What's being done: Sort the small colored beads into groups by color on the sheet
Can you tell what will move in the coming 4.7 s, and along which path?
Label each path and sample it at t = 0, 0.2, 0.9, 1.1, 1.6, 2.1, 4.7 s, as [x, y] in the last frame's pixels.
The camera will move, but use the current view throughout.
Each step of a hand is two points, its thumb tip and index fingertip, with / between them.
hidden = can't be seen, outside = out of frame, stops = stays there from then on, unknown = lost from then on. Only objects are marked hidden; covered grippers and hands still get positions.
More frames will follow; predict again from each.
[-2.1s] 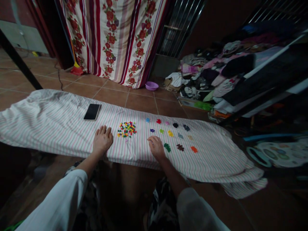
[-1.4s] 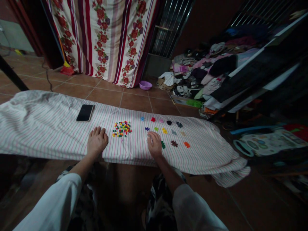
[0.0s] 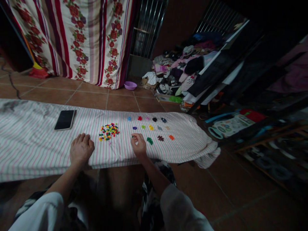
right hand: [130, 139]/[128, 136] [148, 139]/[146, 137] [151, 143]/[150, 138] [148, 142]/[147, 137] [147, 140]/[145, 139] [149, 139]/[145, 138] [154, 135]/[151, 134]

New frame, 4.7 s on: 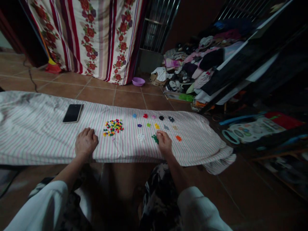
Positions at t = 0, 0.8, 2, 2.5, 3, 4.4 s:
right hand: [159, 135]/[156, 133] [124, 131]/[121, 130] [155, 133]/[152, 132] [155, 138]/[151, 137] [151, 138]/[151, 140] [154, 145]/[151, 134]

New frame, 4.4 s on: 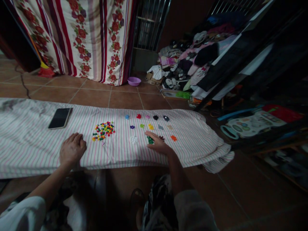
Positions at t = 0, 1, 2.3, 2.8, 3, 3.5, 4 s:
dark green bead: hidden hidden hidden hidden [110, 128] [114, 128] [148, 132]
right hand: [147, 146]/[144, 135] [145, 136]/[143, 134] [115, 130]/[112, 130] [113, 131]/[109, 131] [113, 130]/[109, 130] [114, 129]/[113, 127] [150, 135]/[146, 133]

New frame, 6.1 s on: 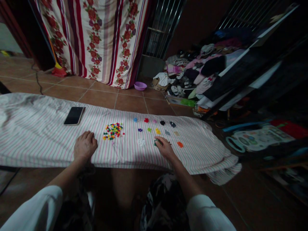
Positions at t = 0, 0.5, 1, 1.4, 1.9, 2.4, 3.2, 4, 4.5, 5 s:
light green bead: hidden hidden hidden hidden hidden [122, 123] [147, 124] [150, 127] hidden hidden
right hand: [156, 141]/[154, 138] [161, 139]/[158, 136] [164, 139]/[161, 136] [165, 140]/[162, 136] [141, 128]/[139, 127] [124, 124]/[120, 123] [148, 126]/[144, 124] [153, 129]/[148, 127] [154, 128]/[150, 125] [132, 149]/[127, 145]

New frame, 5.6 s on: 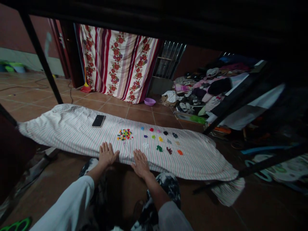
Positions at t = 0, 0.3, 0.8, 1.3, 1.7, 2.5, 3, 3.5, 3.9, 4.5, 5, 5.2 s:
red bead: [132, 137] [132, 137] [132, 137] [132, 137] hidden hidden hidden hidden hidden [130, 138] [135, 139] [141, 141]
left hand: [117, 151]/[109, 144] [124, 148]/[115, 140] [126, 141]/[123, 134] [131, 140]/[130, 133] [132, 142]/[132, 136] [114, 144]/[113, 139] [121, 139]/[118, 134] [118, 138]/[116, 134] stops
right hand: [132, 164]/[133, 152] [133, 166]/[133, 153] [135, 169]/[133, 153] [134, 170]/[133, 153] [135, 169]/[133, 153] [135, 165]/[133, 153] [133, 148]/[129, 146] [133, 138]/[130, 137] [130, 138]/[129, 138] [131, 139]/[130, 138] [136, 140]/[134, 138] [141, 143]/[139, 141]

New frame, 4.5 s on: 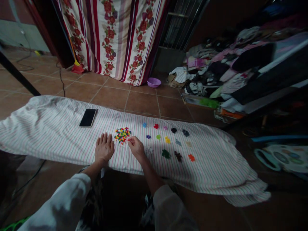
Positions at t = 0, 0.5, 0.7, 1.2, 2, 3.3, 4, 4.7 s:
red bead: [128, 140] [135, 143] [142, 146] [166, 145] [160, 127] hidden hidden hidden
right hand: [129, 141]/[128, 140] [135, 146]/[133, 142] [142, 149]/[140, 146] [165, 147]/[164, 145] [161, 129]/[158, 127] [130, 137]/[127, 136] stops

